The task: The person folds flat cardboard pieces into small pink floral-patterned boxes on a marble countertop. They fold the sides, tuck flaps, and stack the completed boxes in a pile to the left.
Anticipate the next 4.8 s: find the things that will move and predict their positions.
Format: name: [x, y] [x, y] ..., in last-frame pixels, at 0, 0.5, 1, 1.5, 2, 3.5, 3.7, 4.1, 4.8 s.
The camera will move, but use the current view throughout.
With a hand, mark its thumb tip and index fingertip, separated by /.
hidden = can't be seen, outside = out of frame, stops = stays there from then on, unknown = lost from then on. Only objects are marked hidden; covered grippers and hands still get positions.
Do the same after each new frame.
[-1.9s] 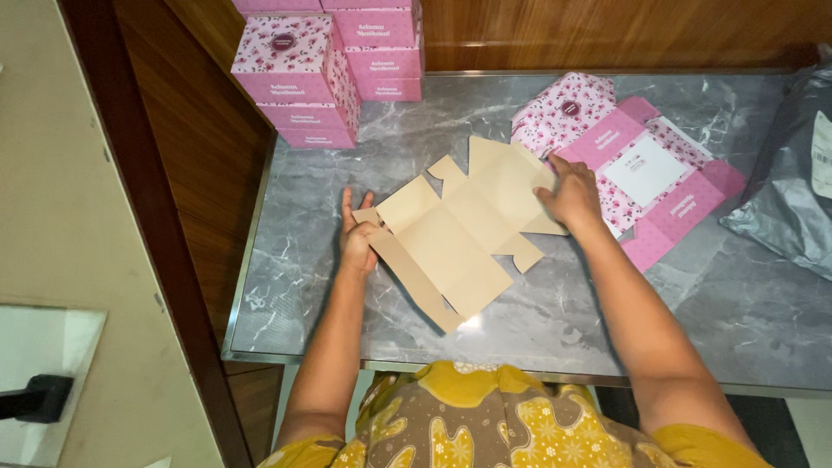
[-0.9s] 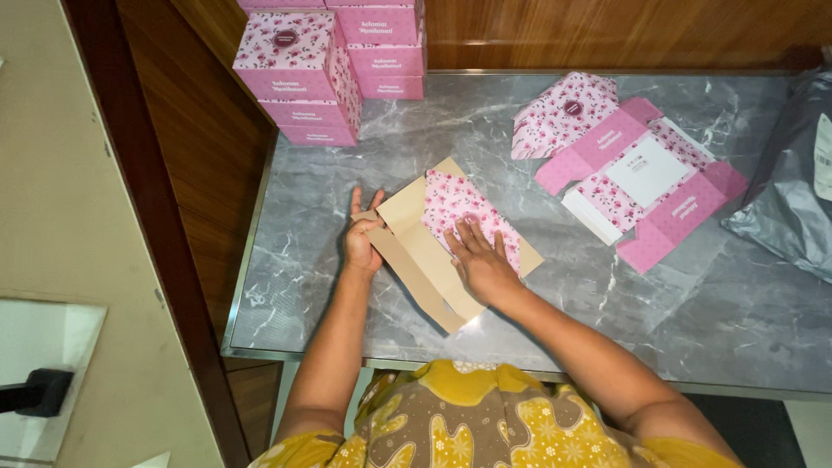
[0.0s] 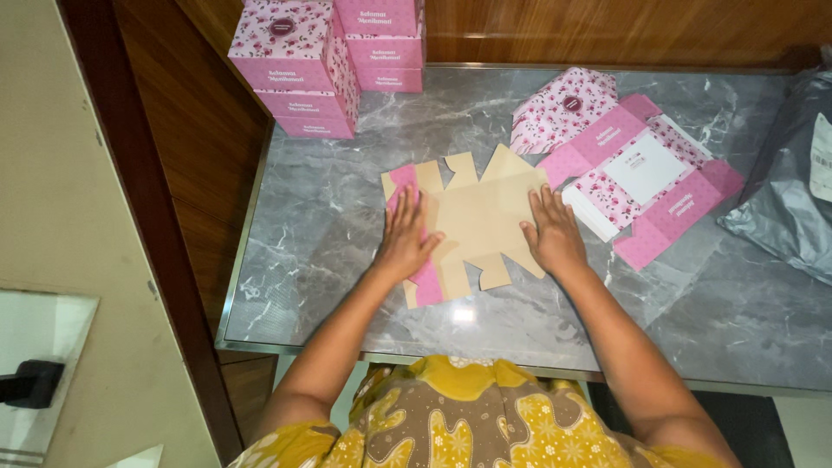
pink floral cardboard box: [468, 224] [468, 222] [449, 225] [438, 214] [423, 210] [446, 210] [448, 199] [469, 195] [469, 192]
left hand: [444, 234]/[422, 191] [434, 219]/[421, 187] [382, 219]/[401, 204] [363, 239]/[358, 234] [369, 268]/[368, 264] [434, 250]/[437, 229] [425, 228]/[414, 190] [453, 216]/[444, 211] [472, 214]/[473, 214]
right hand: [522, 225]/[533, 191] [543, 213]/[563, 177] [524, 225]/[532, 187] [540, 231]/[558, 206] [556, 221]/[581, 193] [482, 261]/[485, 218] [503, 246]/[512, 215] [481, 288]/[475, 275] [516, 225]/[524, 218]

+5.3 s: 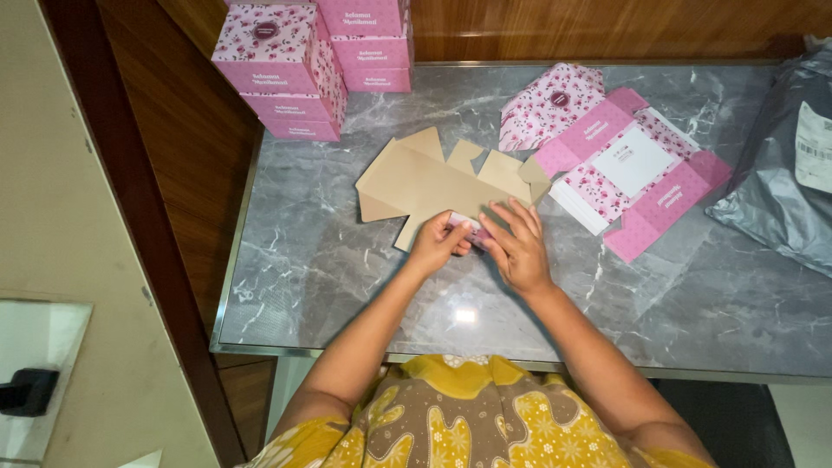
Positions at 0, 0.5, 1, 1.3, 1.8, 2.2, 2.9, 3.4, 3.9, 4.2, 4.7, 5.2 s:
pink floral cardboard box: [452, 192] [452, 207] [445, 218] [454, 213] [450, 200] [465, 171] [481, 195] [479, 195] [478, 186] [475, 186] [460, 184] [465, 222]
left hand: [466, 225]/[469, 226] [455, 240]/[460, 251] [459, 198]/[469, 210] [455, 203]/[463, 204] [468, 205]/[480, 207] [501, 218]/[510, 218] [451, 218]/[458, 209] [465, 220]/[462, 207] [472, 226]/[470, 205] [476, 230]/[476, 205] [446, 234]/[448, 226] [424, 254]/[430, 250]
right hand: [485, 242]/[485, 216] [538, 202]/[540, 176] [513, 238]/[490, 220] [530, 225]/[519, 208] [495, 238]/[492, 218] [489, 241]/[504, 197] [531, 203]/[536, 189] [498, 204]/[508, 194] [494, 211]/[504, 208] [489, 224]/[497, 218] [534, 222]/[528, 223] [521, 189]/[511, 160]

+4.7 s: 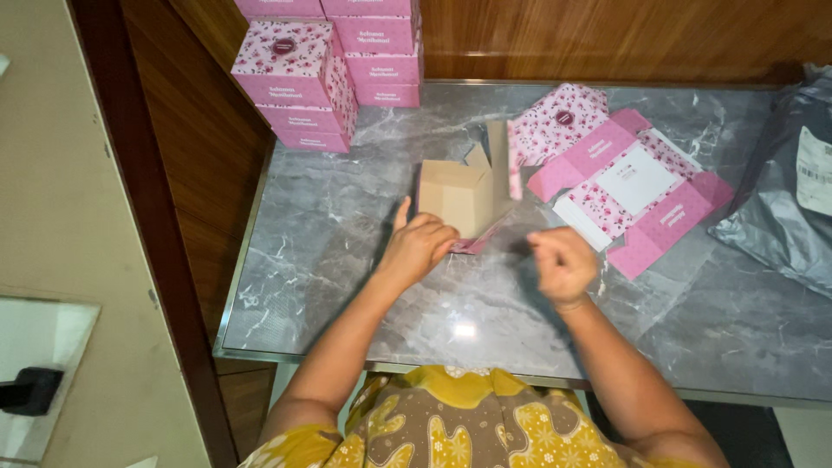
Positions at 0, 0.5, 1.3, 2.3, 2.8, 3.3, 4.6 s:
pink floral cardboard box: [465, 195] [470, 232] [447, 260] [470, 220] [477, 223] [481, 218] [469, 216]
left hand: [451, 244]/[453, 235] [429, 262]/[435, 259] [441, 242]/[450, 237] [454, 207]/[460, 193] [464, 215]/[470, 203] [471, 218]/[481, 209] [437, 222]/[424, 192]
right hand: [538, 233]/[532, 234] [525, 201]/[516, 173] [493, 235]/[492, 198] [491, 254]/[484, 230] [506, 251]/[495, 224] [507, 246]/[501, 216] [522, 243]/[539, 201]

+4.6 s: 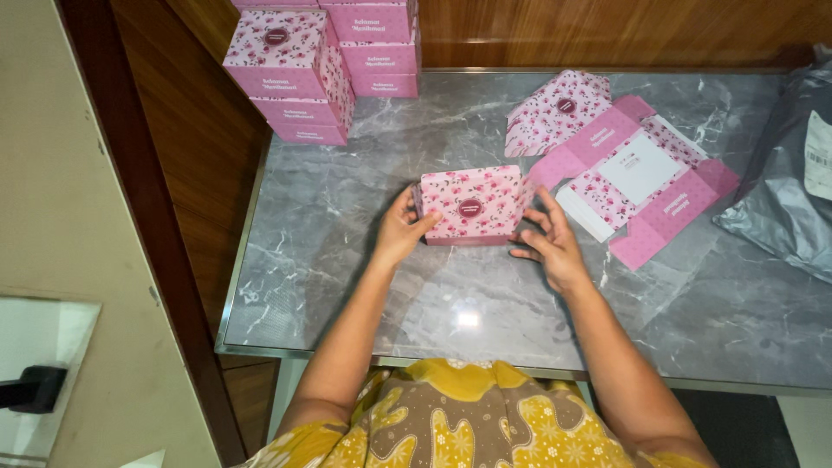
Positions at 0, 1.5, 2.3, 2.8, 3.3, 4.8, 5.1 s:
pink floral cardboard box: [471, 208] [466, 207] [480, 210] [457, 226] [452, 213] [447, 231] [440, 202]
left hand: [437, 215]/[424, 185] [424, 195]/[425, 212] [438, 211]/[439, 188] [431, 248]/[416, 184] [422, 241]/[416, 181] [435, 202]/[426, 179] [424, 217]/[408, 180]
right hand: [524, 235]/[541, 192] [494, 227]/[501, 203] [505, 233]/[518, 194] [489, 257]/[502, 222] [490, 252]/[511, 203] [495, 232]/[505, 200] [499, 200]/[506, 194]

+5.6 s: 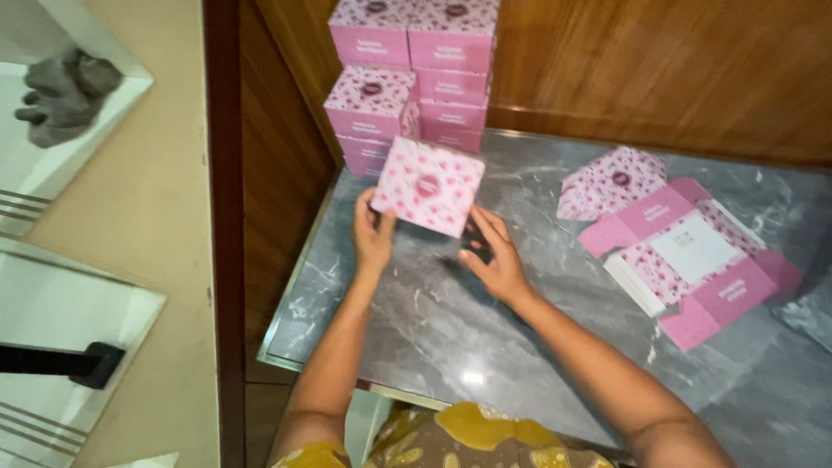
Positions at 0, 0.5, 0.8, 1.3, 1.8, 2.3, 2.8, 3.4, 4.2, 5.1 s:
pink floral cardboard box: [429, 186] [426, 111] [438, 110] [404, 68] stops
pink floral cardboard box blank: [686, 248] [686, 248] [686, 248] [686, 248] [686, 248] [710, 224] [709, 224] [688, 224] [582, 209] [541, 226]
left hand: [392, 210]/[379, 192] [386, 118]/[376, 113] [397, 118]/[362, 106] [486, 224]/[449, 196] [516, 246]/[492, 208] [519, 253]/[517, 226] [562, 261]/[568, 253] [592, 244]/[593, 239] [467, 234]/[465, 223] [474, 299]/[481, 283]
right hand: [464, 256]/[474, 210] [441, 166]/[455, 126] [452, 161]/[467, 127] [575, 247]/[594, 207] [604, 264]/[621, 243] [621, 248]/[629, 249] [603, 255]/[614, 238] [628, 234]/[633, 220] [619, 226]/[604, 216] [511, 281]/[509, 265]

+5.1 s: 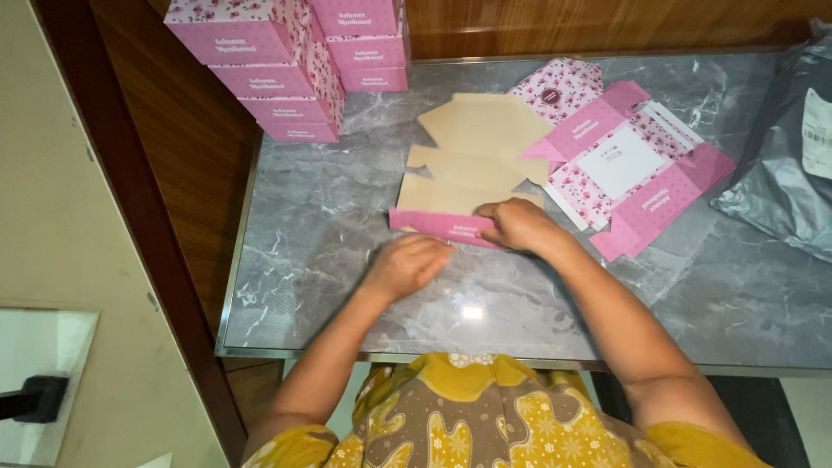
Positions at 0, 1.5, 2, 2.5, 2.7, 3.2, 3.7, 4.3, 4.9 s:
pink floral cardboard box blank: [476, 175] [464, 174] [454, 221] [468, 233] [461, 230] [459, 222] [451, 238] [435, 249] [435, 268]
left hand: [445, 260]/[451, 243] [414, 253]/[413, 239] [392, 287]/[395, 232] [415, 231]/[408, 222] [416, 233]/[404, 225] [410, 233]/[399, 225] [389, 272]/[393, 250] [402, 266]/[414, 240] [401, 252]/[405, 233]
right hand: [482, 236]/[479, 220] [533, 239]/[548, 200] [544, 236]/[538, 235] [565, 187]/[571, 169] [523, 219]/[517, 203] [475, 295]/[473, 245] [564, 196]/[568, 174] [473, 170]/[473, 143] [472, 265]/[449, 230]

